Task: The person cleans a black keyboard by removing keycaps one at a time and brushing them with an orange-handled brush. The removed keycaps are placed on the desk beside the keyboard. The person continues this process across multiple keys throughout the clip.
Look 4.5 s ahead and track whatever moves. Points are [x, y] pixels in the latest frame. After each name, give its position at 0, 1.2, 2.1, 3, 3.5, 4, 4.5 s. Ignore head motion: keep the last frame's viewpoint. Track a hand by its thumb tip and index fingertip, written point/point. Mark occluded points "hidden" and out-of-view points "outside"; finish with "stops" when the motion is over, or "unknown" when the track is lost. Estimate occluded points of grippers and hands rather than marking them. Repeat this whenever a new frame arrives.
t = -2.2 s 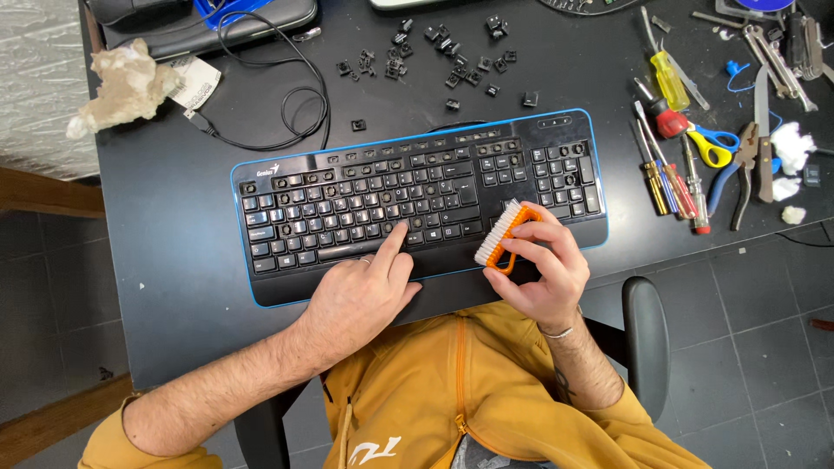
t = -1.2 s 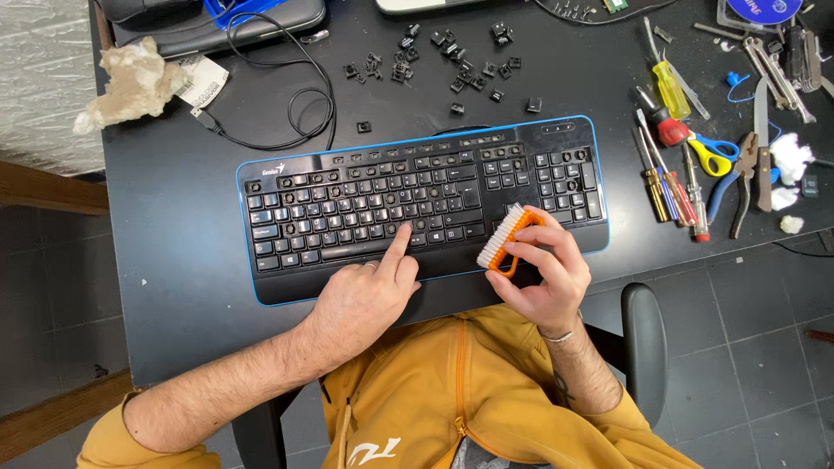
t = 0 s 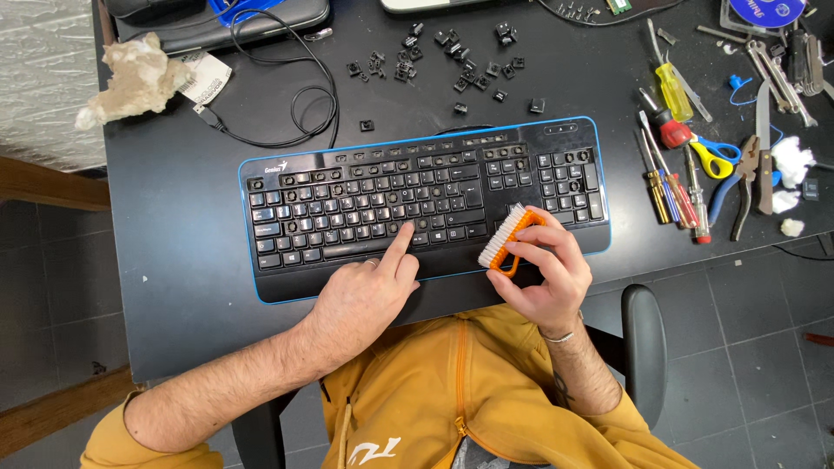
orange brush with white bristles: [507, 237] [506, 237] [506, 238] [501, 237] [492, 237] [498, 270] [476, 238]
black keycap: [366, 125] [366, 125] [371, 124] [415, 137] [450, 191] [472, 249] hidden
left hand: [413, 278]/[397, 270] [418, 306]/[413, 306] [363, 123]/[373, 126] [397, 144]/[411, 122] [441, 203]/[458, 174] [469, 259]/[478, 244] [445, 250]/[457, 246]
right hand: [488, 263]/[508, 245] [487, 260]/[506, 243] [488, 264]/[507, 247] [479, 260]/[498, 244] [471, 270]/[493, 245] [483, 326]/[504, 277] [443, 282]/[477, 249]

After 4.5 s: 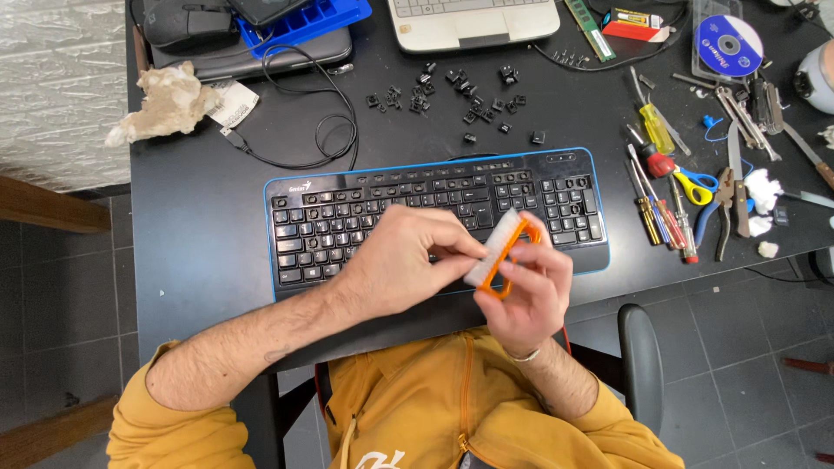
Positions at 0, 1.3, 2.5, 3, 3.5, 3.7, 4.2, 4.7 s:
orange brush with white bristles: [502, 251] [486, 270] [494, 278] [505, 269] [501, 272] [493, 257] [520, 250] [522, 249]
black keycap: hidden hidden hidden [477, 235] [476, 227] [476, 224] [429, 176] [414, 178]
left hand: [474, 263]/[488, 258] [464, 280]/[466, 253] [471, 279]/[484, 276] [467, 239]/[480, 225] [483, 272]/[495, 263] [463, 229]/[476, 216] [417, 184]/[441, 169] [411, 191]/[424, 170]
right hand: [472, 292]/[502, 262] [476, 315]/[482, 279] [480, 328]/[495, 295] [484, 319]/[505, 285] [476, 325]/[499, 292] [478, 297]/[493, 266] [500, 272]/[520, 256] [505, 268]/[524, 252]

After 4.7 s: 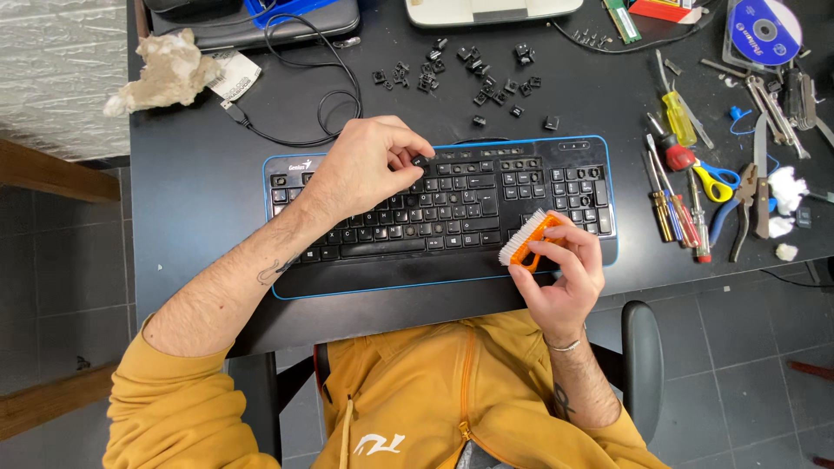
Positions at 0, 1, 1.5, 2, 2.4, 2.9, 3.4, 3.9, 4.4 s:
black keycap: [420, 160] [438, 165] [461, 167] hidden hidden hidden hidden hidden hidden
left hand: [417, 173]/[431, 153] [437, 171]/[448, 162] [455, 169]/[463, 166] [458, 168]/[460, 168] [458, 173]/[451, 178] [460, 169]/[455, 172] [462, 174]/[454, 177] [465, 167]/[460, 172] [469, 172]/[465, 176]

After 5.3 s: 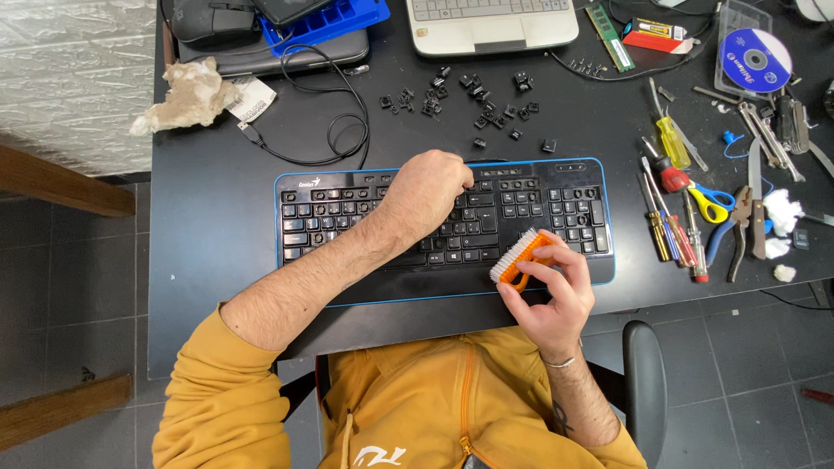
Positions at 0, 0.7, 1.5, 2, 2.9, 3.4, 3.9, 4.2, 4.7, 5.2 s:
black keycap: [478, 143] [478, 143] [478, 143] [478, 143] [478, 143] [478, 143] [478, 143] [481, 139] [486, 131] [493, 120]
left hand: [472, 186]/[472, 184] [467, 194]/[463, 192] [461, 191]/[460, 193] [475, 233]/[488, 185] [476, 237]/[483, 186] [575, 335]/[606, 242] [559, 290]/[599, 241] [500, 152]/[501, 129] [491, 135]/[500, 133] [484, 131]/[493, 85]
right hand: [498, 275]/[520, 263] [502, 278]/[523, 264] [502, 278]/[525, 265] [502, 283]/[524, 269] [506, 283]/[527, 271] [505, 293]/[528, 267] [518, 284]/[528, 279] [507, 279]/[530, 267] stops

